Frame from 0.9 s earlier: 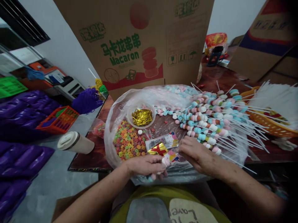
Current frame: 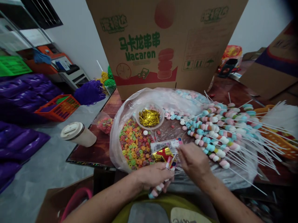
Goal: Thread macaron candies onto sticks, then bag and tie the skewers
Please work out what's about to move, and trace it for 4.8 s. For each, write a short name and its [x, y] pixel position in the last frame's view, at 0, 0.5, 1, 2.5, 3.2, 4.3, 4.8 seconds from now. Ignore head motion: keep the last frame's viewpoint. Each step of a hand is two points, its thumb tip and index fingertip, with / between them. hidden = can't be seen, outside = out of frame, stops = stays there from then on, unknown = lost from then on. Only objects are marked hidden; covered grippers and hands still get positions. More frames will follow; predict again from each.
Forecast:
pastel macaron candy skewer: [161, 185] [152, 173] [144, 163] [154, 164] [156, 169] [153, 142] hidden
clear printed candy bag: [168, 168] [155, 167] [144, 165] [154, 166] [156, 171] [153, 141] hidden
gold twist tie: hidden hidden hidden [157, 147] [162, 154] hidden hidden
left hand: [177, 174]/[172, 180] [161, 172]/[162, 171] [150, 147]/[150, 152] [160, 148]/[158, 151] [161, 153]/[159, 163] [161, 151]/[169, 160] [179, 162]/[173, 163]
right hand: [177, 157]/[174, 157] [168, 174]/[171, 184] [176, 132]/[176, 135] [162, 151]/[159, 151] [162, 158]/[161, 157] [155, 159]/[157, 169] unknown

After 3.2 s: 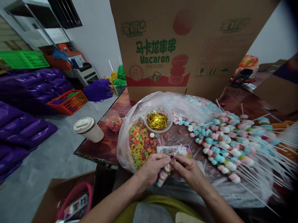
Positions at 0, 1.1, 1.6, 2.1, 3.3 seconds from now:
pastel macaron candy skewer: [164, 173] [164, 145] hidden hidden hidden
clear printed candy bag: [164, 174] [164, 143] hidden hidden hidden
clear printed candy bag: [174, 151] [174, 151] [174, 151] [185, 151] [183, 148]
left hand: [170, 157]/[167, 166] [172, 155]/[178, 165] [187, 168]/[180, 169] [184, 146]/[182, 149] [178, 151]/[174, 157]
right hand: [171, 162]/[169, 161] [165, 162]/[166, 172] unknown

